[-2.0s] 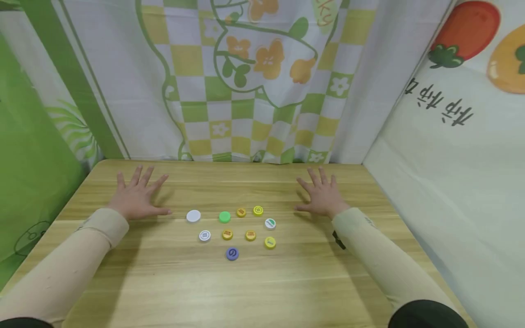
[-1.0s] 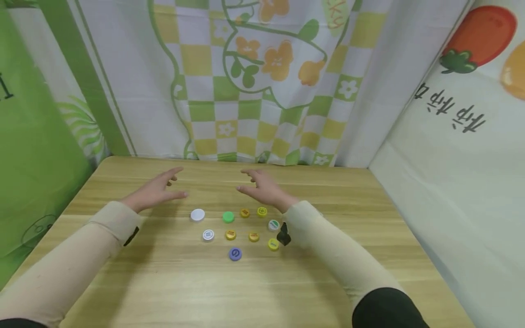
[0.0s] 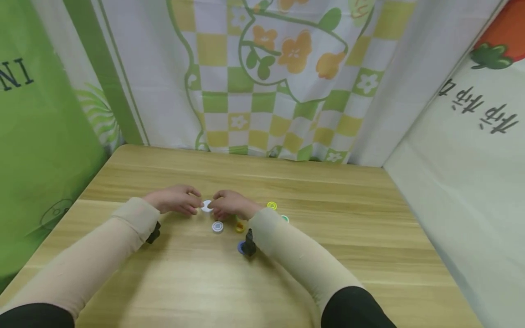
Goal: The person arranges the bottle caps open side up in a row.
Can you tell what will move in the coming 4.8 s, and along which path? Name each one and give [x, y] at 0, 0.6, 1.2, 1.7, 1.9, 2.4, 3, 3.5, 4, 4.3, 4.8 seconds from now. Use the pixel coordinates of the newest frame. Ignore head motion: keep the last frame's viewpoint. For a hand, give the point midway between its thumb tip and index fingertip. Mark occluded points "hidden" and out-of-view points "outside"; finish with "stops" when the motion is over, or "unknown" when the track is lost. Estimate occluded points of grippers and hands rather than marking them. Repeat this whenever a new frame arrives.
large white bottle cap: [207, 206] [206, 205] [208, 192] [209, 188] [210, 187] [210, 187] [213, 188] stops
left hand: [205, 199] [208, 207] [211, 192] [209, 187] [209, 185] [208, 183] [210, 180] [207, 179] [220, 185] [230, 192] [237, 201]
right hand: [215, 202] [215, 208] [214, 198] [218, 189] [220, 187] [220, 186] [222, 186] [224, 186] [235, 183] [244, 193] [247, 202]

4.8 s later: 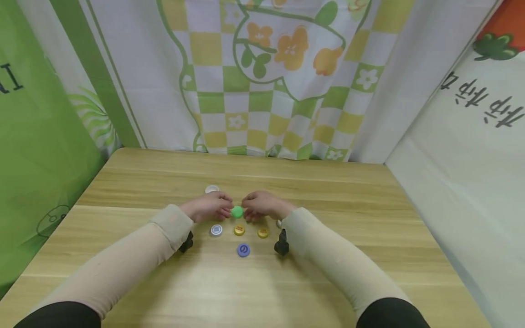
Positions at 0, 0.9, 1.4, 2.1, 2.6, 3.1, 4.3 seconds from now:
green bottle cap: [237, 211] [236, 207] [234, 194] [233, 191] [231, 189] [231, 188] [227, 193]
left hand: [236, 203] [238, 204] [235, 192] [234, 187] [231, 184] [232, 184] [227, 184]
right hand: [246, 204] [244, 209] [239, 198] [239, 189] [239, 188] [240, 187] [236, 194]

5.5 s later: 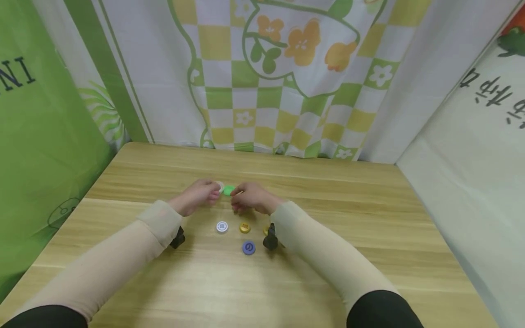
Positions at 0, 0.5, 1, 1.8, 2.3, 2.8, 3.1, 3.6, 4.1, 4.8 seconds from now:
small white bottle cap with dark print: [222, 227] [222, 227] [221, 224] [227, 199] [230, 192] [230, 190] [231, 186] [237, 184] [241, 186] [241, 190]
left hand: [224, 188] [222, 211] [223, 216] [227, 194] [234, 191] [234, 188] [233, 183] [239, 171] [246, 172] [245, 175]
right hand: [236, 199] [231, 224] [227, 226] [232, 200] [236, 192] [237, 190] [239, 188] [244, 186] [249, 186] [248, 187]

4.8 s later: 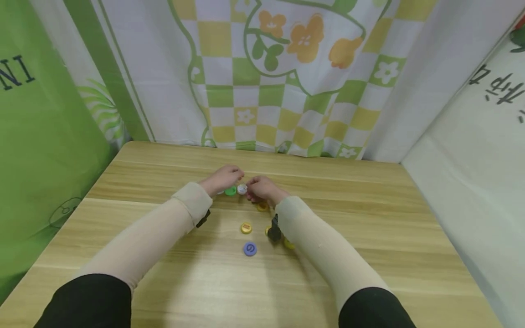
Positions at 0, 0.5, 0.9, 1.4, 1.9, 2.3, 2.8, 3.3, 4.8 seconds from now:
yellow bottle cap: [280, 205] [280, 205] [280, 205] [280, 205] [280, 205] [280, 205] [280, 205] [280, 205] [270, 188]
left hand: [247, 174] [237, 192] [238, 191] [232, 180] [245, 182] [264, 188] [281, 198] [284, 203] [270, 186]
right hand: [250, 187] [249, 188] [249, 190] [250, 188] [260, 184] [279, 189] [289, 197] [288, 201] [276, 190]

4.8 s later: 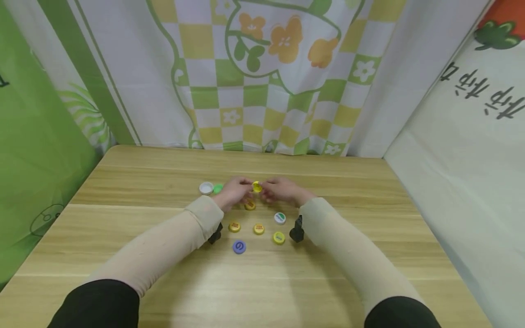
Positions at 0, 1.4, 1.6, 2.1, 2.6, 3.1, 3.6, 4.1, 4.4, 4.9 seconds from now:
yellow bottle cap: [257, 187] [242, 182] [240, 183] [240, 187] stops
left hand: [257, 185] [243, 169] [243, 170] [245, 172] [246, 175] [244, 173] [245, 176] [270, 197] [275, 202] [280, 210]
right hand: [263, 188] [251, 181] [249, 182] [249, 187] [248, 188] [249, 188] [262, 188] [276, 197] [286, 203] [288, 214]

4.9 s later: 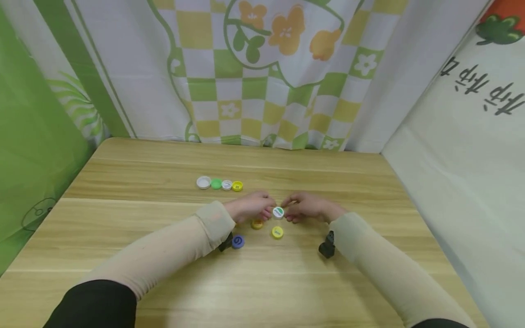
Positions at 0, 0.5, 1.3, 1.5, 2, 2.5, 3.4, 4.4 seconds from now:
white bottle cap with green logo: [278, 212] [278, 210] [270, 189] [267, 186] [262, 180] [254, 178] [251, 179] [250, 184]
left hand: [279, 205] [280, 206] [272, 188] [270, 185] [263, 179] [256, 175] stops
right hand: [287, 209] [284, 212] [276, 192] [275, 188] [268, 181] [262, 179] stops

